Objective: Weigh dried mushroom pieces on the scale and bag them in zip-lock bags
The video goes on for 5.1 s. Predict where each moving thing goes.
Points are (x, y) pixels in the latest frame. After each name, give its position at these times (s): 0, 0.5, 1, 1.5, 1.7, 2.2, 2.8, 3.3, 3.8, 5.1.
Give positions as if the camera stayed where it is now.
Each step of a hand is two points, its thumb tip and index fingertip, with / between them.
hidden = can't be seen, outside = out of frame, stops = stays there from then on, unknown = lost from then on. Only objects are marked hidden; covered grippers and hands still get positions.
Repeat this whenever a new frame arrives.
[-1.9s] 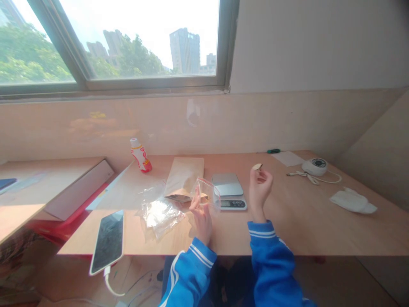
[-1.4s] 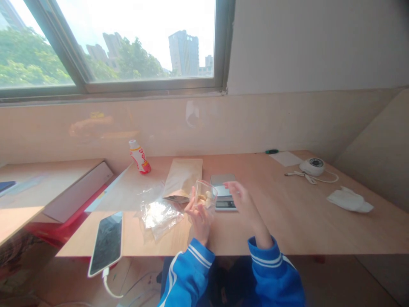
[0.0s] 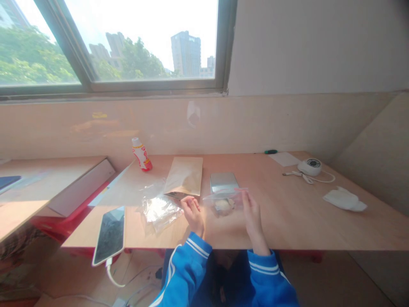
left hand: (190, 198)/(195, 200) (199, 196)/(204, 198) (205, 196)/(207, 198) (204, 196)/(205, 197) (204, 195)/(206, 196) (202, 196)/(204, 198) (203, 196)/(205, 197) (205, 197)/(207, 198) (205, 197)/(206, 199) (211, 198)/(209, 199)
right hand: (243, 191)/(234, 190) (237, 193)/(235, 196) (241, 193)/(239, 195) (240, 194)/(236, 195) (240, 194)/(236, 194) (241, 193)/(234, 195) (241, 194)/(236, 196) (240, 195)/(236, 195) (236, 196)/(235, 194) (236, 195)/(234, 197)

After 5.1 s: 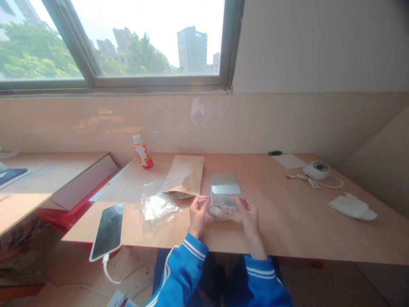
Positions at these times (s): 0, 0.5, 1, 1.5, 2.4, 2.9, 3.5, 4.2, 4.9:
left hand: (210, 199)/(208, 200) (205, 198)/(205, 200) (211, 200)/(209, 199) (210, 201)/(209, 201) (213, 202)/(213, 199) (213, 202)/(213, 200) (216, 204)/(216, 203) stops
right hand: (236, 197)/(234, 199) (232, 200)/(230, 200) (231, 200)/(230, 200) (232, 199)/(231, 200) (227, 201)/(226, 198) (227, 200)/(226, 201) (223, 203)/(221, 202) (222, 203)/(219, 203) (218, 202)/(217, 205)

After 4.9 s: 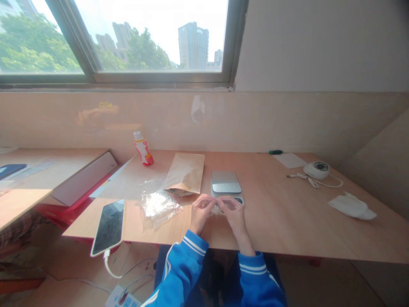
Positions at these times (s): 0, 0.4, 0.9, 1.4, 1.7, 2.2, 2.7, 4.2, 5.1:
clear zip-lock bag: (217, 207) (217, 208) (217, 207) (217, 208) (218, 214) (268, 216) (264, 199) (266, 193) (266, 193)
brown paper pouch: (185, 174) (185, 174) (185, 174) (185, 174) (185, 174) (185, 174) (185, 174) (191, 175) (193, 177)
left hand: (216, 200)/(216, 201) (216, 201)/(215, 202) (214, 198)/(215, 201) (208, 195)/(213, 203) (198, 194)/(208, 202) (201, 195)/(219, 206) (205, 198)/(217, 205) (185, 185)/(188, 179) (186, 184)/(190, 179)
right hand: (219, 200)/(218, 202) (218, 200)/(217, 202) (220, 198)/(216, 201) (231, 196)/(218, 202) (239, 195)/(225, 205) (285, 191)/(287, 197) (254, 196)/(264, 190) (192, 195)/(188, 191) (226, 188)/(223, 182)

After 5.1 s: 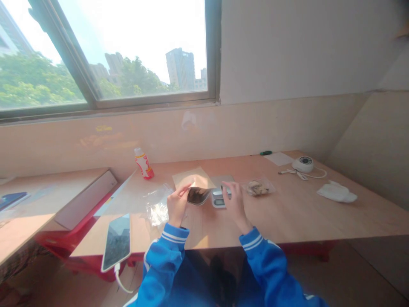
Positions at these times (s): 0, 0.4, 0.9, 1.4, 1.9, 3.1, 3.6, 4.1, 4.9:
small bunch of dried mushroom pieces: hidden hidden hidden (202, 203) (228, 185) (222, 186) stops
tan dried mushroom slice: hidden hidden hidden hidden (222, 215) (220, 186) hidden hidden hidden
left hand: (188, 190)/(191, 185) (191, 192)/(194, 186) (192, 193)/(194, 187) (194, 197)/(196, 190) (185, 193)/(187, 187) (181, 193)/(183, 187) (189, 197)/(192, 190) stops
right hand: (224, 189)/(221, 185) (202, 197)/(205, 196) (205, 199)/(205, 200) (202, 203)/(204, 203) (228, 189)/(229, 186) (222, 186)/(222, 187) (196, 202)/(189, 201) (199, 201)/(195, 198) (201, 203)/(195, 198)

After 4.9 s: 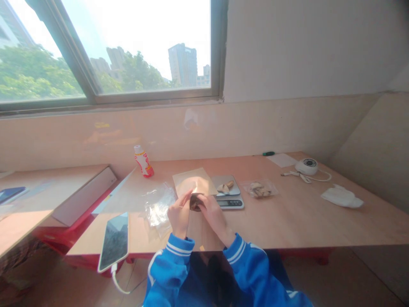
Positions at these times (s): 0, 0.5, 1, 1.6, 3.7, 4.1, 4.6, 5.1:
dark dried mushroom piece: hidden (198, 203) (221, 179) (218, 178) stops
dark dried mushroom piece: hidden hidden hidden hidden hidden (191, 207) (225, 184) (228, 177)
right hand: (201, 204)/(195, 199) (206, 203)/(201, 200) (225, 179)/(222, 176) (232, 179)/(232, 175) (194, 208)/(187, 203) (198, 209)/(191, 207) (229, 185)/(228, 181) (235, 177)/(231, 176)

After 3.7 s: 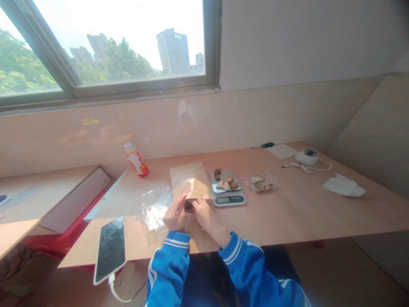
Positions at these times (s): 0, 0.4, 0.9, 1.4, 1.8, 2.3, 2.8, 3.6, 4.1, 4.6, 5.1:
brown paper pouch: (190, 184) (190, 185) (190, 186) (190, 185) (191, 184) (191, 181) (189, 174) stops
clear zip-lock bag: hidden hidden hidden hidden hidden hidden (155, 208) (160, 196) (210, 191) (188, 194) (196, 194)
dark dried mushroom piece: hidden (191, 207) (225, 180) (228, 173) stops
left hand: (182, 202)/(184, 195) (182, 202)/(183, 196) (185, 201)/(184, 196) (185, 202)/(184, 196) (185, 200)/(185, 195) (185, 199)/(186, 195) (184, 201)/(184, 188) (166, 197)/(162, 192) (216, 211)/(211, 198) (190, 201)/(189, 196) (194, 201)/(194, 196)
right hand: (194, 207)/(186, 202) (198, 209)/(190, 208) (230, 182)/(229, 177) (235, 173)/(231, 171) (236, 186)/(232, 183) (267, 192)/(261, 188) (262, 193)/(255, 191) (255, 192)/(249, 189) (221, 202)/(217, 199) (235, 196)/(228, 194) (227, 167)/(225, 173)

